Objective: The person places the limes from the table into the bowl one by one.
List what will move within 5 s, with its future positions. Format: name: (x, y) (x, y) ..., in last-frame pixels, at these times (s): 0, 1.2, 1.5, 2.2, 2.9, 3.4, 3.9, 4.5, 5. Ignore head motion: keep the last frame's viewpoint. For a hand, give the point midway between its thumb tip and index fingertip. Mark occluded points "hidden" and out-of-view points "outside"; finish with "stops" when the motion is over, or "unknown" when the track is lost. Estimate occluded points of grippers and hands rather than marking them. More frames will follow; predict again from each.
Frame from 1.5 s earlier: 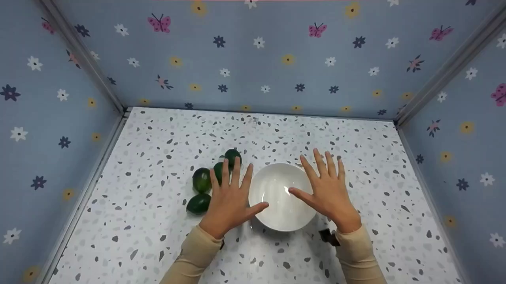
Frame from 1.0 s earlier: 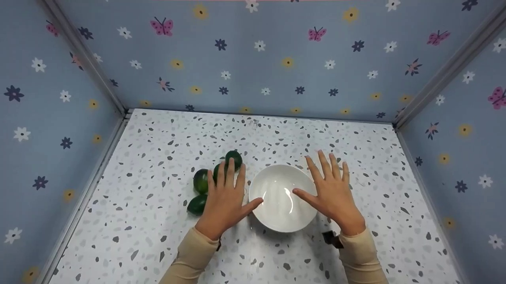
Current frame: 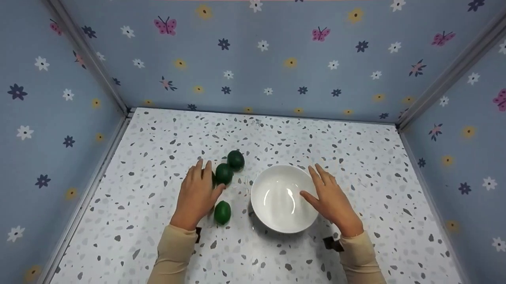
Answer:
large yellowish-green lime: hidden (207, 177) (206, 176) (239, 173) (281, 193) (283, 197) (286, 193) stops
left hand: (211, 169) (200, 172) (198, 171) (233, 171) (276, 195) (277, 200) (260, 187) (215, 169) (213, 170)
right hand: (300, 176) (309, 181) stops

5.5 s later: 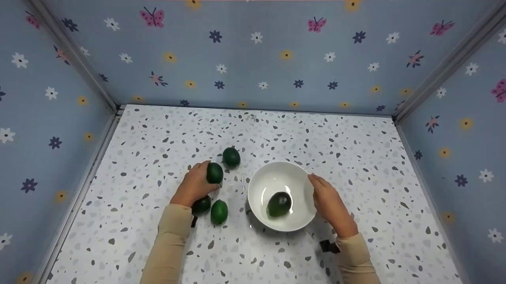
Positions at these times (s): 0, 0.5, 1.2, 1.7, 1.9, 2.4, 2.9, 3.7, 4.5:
dark green lime: (214, 173) (242, 180) (267, 199) (270, 203) (277, 200) stops
left hand: (210, 168) (236, 175) (260, 192) (260, 199) (259, 201) (244, 187) (229, 168) (228, 149) (228, 154)

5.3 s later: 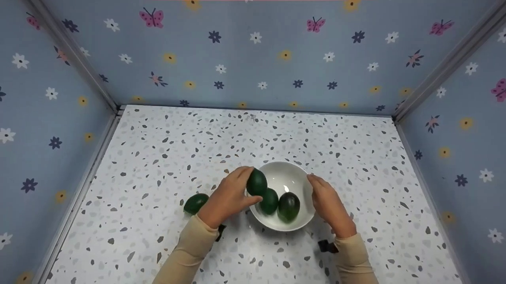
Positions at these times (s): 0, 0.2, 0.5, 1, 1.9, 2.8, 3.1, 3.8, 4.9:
dark green lime: (256, 182) (262, 195) (265, 208) (271, 211) stops
dark green lime: (196, 204) (196, 204) (196, 204) (196, 204) (196, 204) (196, 201) (196, 199) (234, 194) (261, 203)
left hand: (253, 179) (257, 191) (257, 196) (252, 197) (192, 198) (191, 199) (191, 196) (231, 190) (251, 199)

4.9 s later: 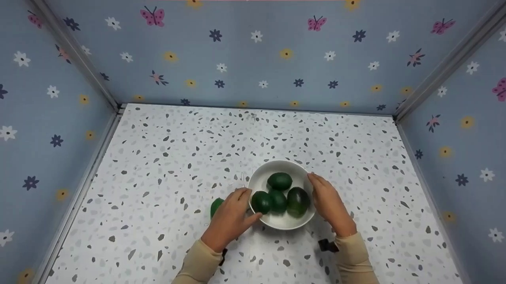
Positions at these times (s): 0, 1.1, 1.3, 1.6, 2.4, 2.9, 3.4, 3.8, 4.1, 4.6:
bright green lime: (217, 207) (217, 207) (217, 207) (219, 210) (219, 209) (226, 199) (251, 186) (262, 184) stops
left hand: (251, 198) (214, 203) (215, 206) (214, 206) (215, 204) (223, 195) (247, 182) (257, 180) (255, 178) (252, 179)

